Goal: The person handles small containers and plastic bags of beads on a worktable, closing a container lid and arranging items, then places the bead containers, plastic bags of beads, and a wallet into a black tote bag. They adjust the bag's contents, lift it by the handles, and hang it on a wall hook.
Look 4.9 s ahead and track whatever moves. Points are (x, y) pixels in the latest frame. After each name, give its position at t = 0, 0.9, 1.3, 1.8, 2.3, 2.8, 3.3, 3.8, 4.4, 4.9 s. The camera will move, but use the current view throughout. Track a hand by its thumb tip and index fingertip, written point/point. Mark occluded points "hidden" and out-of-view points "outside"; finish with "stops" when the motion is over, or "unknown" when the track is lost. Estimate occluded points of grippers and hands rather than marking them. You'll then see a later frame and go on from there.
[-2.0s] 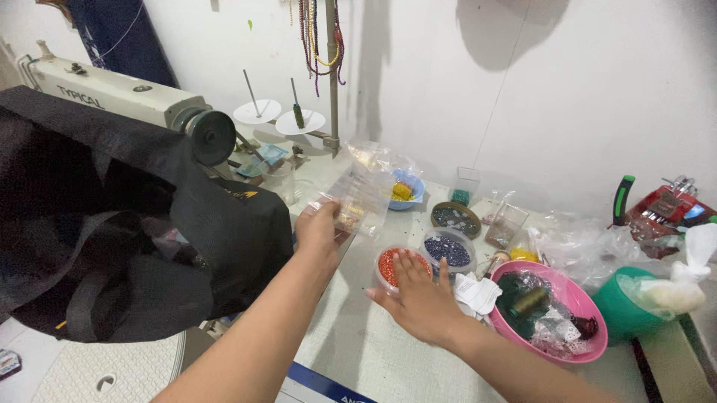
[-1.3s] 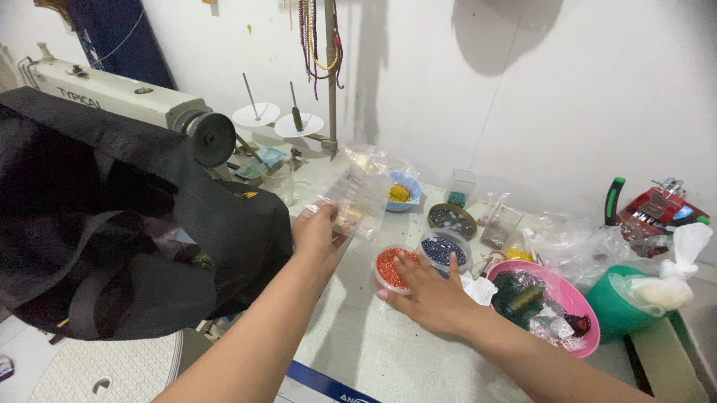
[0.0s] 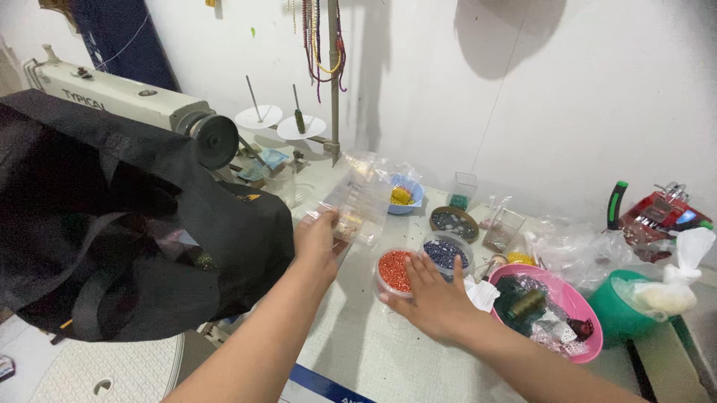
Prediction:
clear plastic bag of small packets: (358, 199) (437, 202) (574, 199) (702, 243) outside (694, 225) stops
round clear container of orange beads: (397, 272) (409, 283) (409, 283) (409, 283) (409, 283) (409, 283) (403, 276) (402, 277) (394, 288) (398, 296)
round clear container of dark blue beads: (446, 254) (446, 254) (446, 254) (446, 254) (446, 254) (446, 254) (438, 253) (439, 248) (397, 258) (398, 263)
left hand: (335, 212)/(334, 211) (394, 213)/(400, 212) (412, 215)/(418, 214) (409, 221)/(415, 217) (380, 225)/(388, 220) (388, 255)/(360, 258) (414, 306)/(376, 255) (410, 307)/(380, 256) (406, 309)/(374, 263) (393, 311)/(375, 268)
right hand: (384, 298)/(410, 260) (466, 191)/(446, 197) (595, 196)/(585, 193) outside (690, 230)/outside (552, 213)/(569, 194) (430, 276)/(445, 224) (436, 274)/(428, 228) (413, 282)/(379, 231) (417, 288)/(382, 234)

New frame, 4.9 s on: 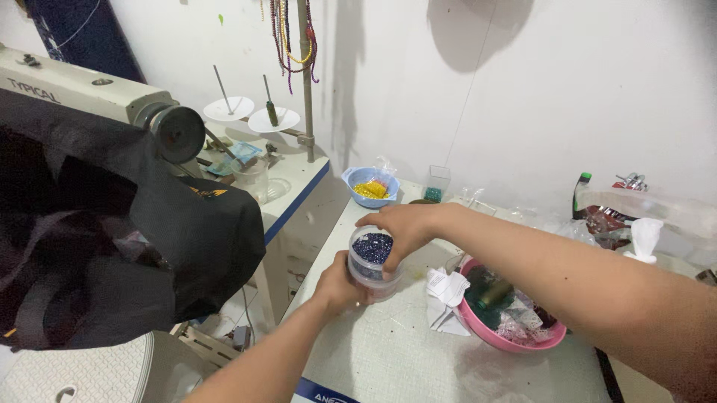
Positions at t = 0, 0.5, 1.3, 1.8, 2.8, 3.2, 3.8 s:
right hand: (393, 277)/(360, 224) (401, 275)/(358, 230) (409, 273)/(354, 246) (389, 281)/(358, 232) (416, 260)/(359, 264) (413, 276)/(350, 244) (352, 267)/(391, 233)

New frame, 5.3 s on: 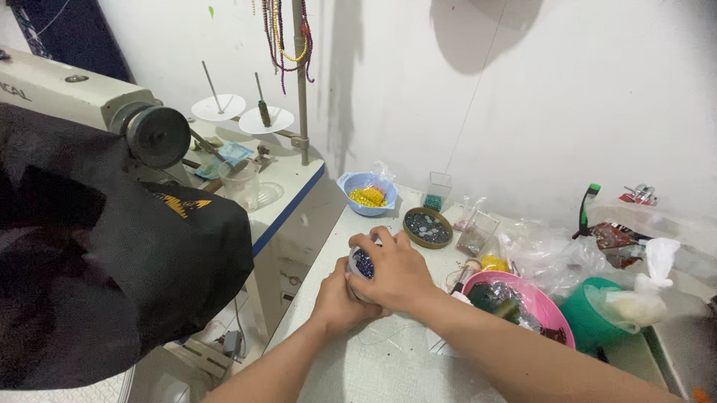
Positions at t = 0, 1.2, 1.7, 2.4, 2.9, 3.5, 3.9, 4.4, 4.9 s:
round clear container of orange beads: hidden hidden (382, 275) (412, 262) stops
round clear container of dark blue beads: (366, 265) (372, 266) (384, 242) (414, 236) (424, 238) stops
fuller clear packet of yellow beads: (494, 263) (494, 263) (494, 263) (494, 263) (494, 263) (502, 261) (504, 251) (498, 218) (441, 216)
left hand: (389, 313)/(359, 261) (382, 315)/(362, 267) (383, 278)/(363, 256) (410, 269)/(397, 252) (420, 273)/(416, 288) (395, 275)/(399, 290) (398, 279)/(403, 290) (406, 245)/(410, 259) (438, 228)/(440, 221)
right hand: (351, 280)/(352, 243) (358, 282)/(355, 246) (371, 261)/(366, 223) (407, 255)/(408, 214) (502, 227)/(508, 236) (512, 255)/(519, 247) (522, 238)/(532, 235) (513, 195)/(519, 196) (464, 183)/(466, 184)

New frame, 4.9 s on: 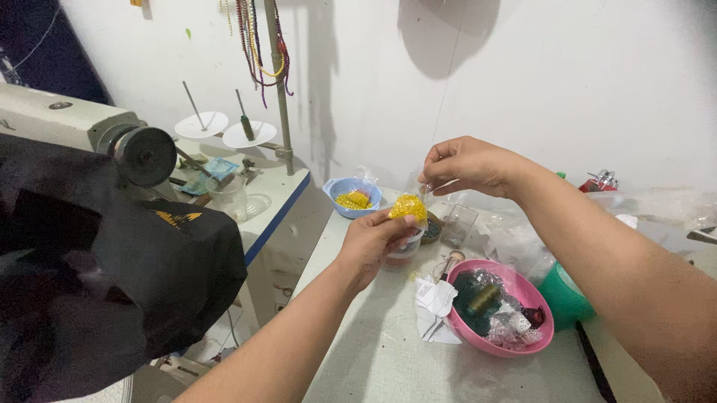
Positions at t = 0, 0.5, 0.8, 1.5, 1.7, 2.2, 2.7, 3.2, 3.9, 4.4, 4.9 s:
fuller clear packet of yellow beads: (409, 208) (402, 206) (398, 203) (342, 224) (330, 212) (322, 195) (323, 192) (310, 187) (312, 179) (331, 148) (339, 121)
smaller clear packet of yellow beads: (358, 198) (358, 198) (358, 198) (358, 198) (358, 198) (351, 198) (349, 175) (354, 188) (366, 187) (382, 139) (384, 106)
left hand: (406, 219)/(410, 213) (399, 213)/(404, 213) (394, 210)/(399, 209) (347, 224)/(349, 222) (329, 220)/(335, 213) (319, 203)/(327, 194) (319, 183)/(326, 187) (298, 175)/(309, 180) (298, 178)/(311, 175) (312, 130)/(328, 142) (320, 96)/(340, 114)
right hand: (425, 175)/(428, 177) (419, 169)/(423, 170) (416, 167)/(418, 166) (387, 178)/(386, 184) (380, 188)/(382, 189) (367, 201)/(375, 194) (363, 169)/(364, 168) (368, 180)/(369, 178) (370, 175)/(369, 176) (400, 120)/(390, 124) (401, 117)/(387, 91)

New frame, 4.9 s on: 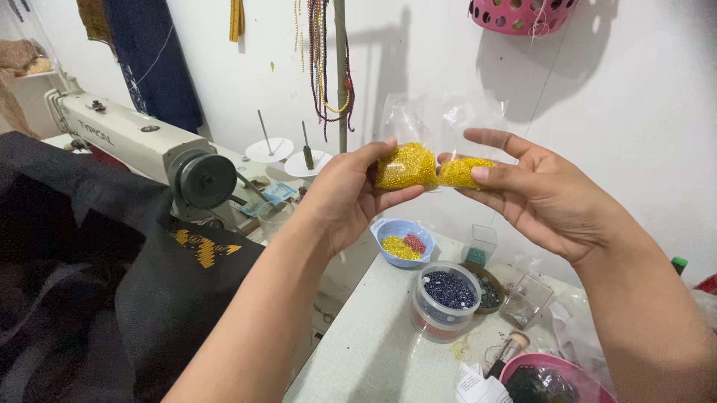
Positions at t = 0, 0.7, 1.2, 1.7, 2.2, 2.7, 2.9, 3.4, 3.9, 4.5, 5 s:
fuller clear packet of yellow beads: (406, 166) (406, 161) (408, 168) (411, 169) (412, 169) (411, 169) (412, 171) (410, 185) (389, 196) (367, 212) (356, 232)
smaller clear packet of yellow beads: (466, 171) (470, 165) (471, 167) (472, 171) (473, 175) (471, 176) (471, 178) (472, 190) (477, 205) (457, 230) (417, 237)
left hand: (388, 137)/(408, 156) (387, 129)/(409, 150) (388, 141)/(409, 160) (418, 177)/(425, 169) (415, 177)/(424, 173) (415, 179)/(424, 176) (419, 183)/(424, 179) (400, 158)/(424, 163) (393, 171)/(401, 180) (363, 188)/(378, 195) (354, 210)/(367, 212)
right hand: (479, 168)/(465, 135) (486, 156)/(466, 141) (484, 179)/(467, 145) (483, 188)/(467, 151) (480, 190)/(465, 157) (478, 189)/(459, 166) (477, 191)/(459, 169) (483, 170)/(464, 178) (484, 186)/(471, 193) (460, 215)/(454, 219) (427, 226)/(426, 230)

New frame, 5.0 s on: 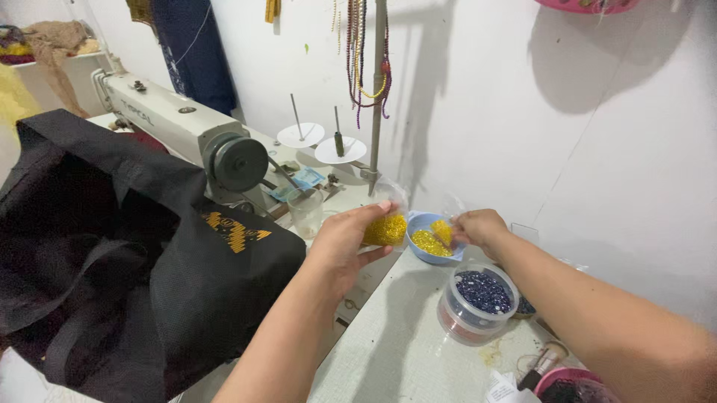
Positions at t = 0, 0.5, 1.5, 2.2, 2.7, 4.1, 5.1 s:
round clear container of orange beads: (468, 324) (468, 324) (468, 324) (479, 329) (511, 343) (518, 345) hidden
round clear container of dark blue beads: (482, 296) (482, 296) (482, 296) (493, 300) (524, 317) (540, 326) (540, 326)
fuller clear packet of yellow beads: (385, 228) (404, 229) (434, 238) (438, 239) (438, 239) (438, 239) hidden
left hand: (381, 203)/(395, 206) (391, 208)/(407, 204) (394, 252)/(398, 258) (456, 320)/(437, 310) (505, 329)/(504, 323) (516, 368)/(512, 361) (250, 113)/(263, 109)
right hand: (454, 220)/(452, 224) (450, 187)/(427, 207) (465, 228)/(473, 217) (516, 300)/(510, 289) (548, 318)/(548, 311) (591, 323)/(586, 307) (254, 162)/(285, 156)

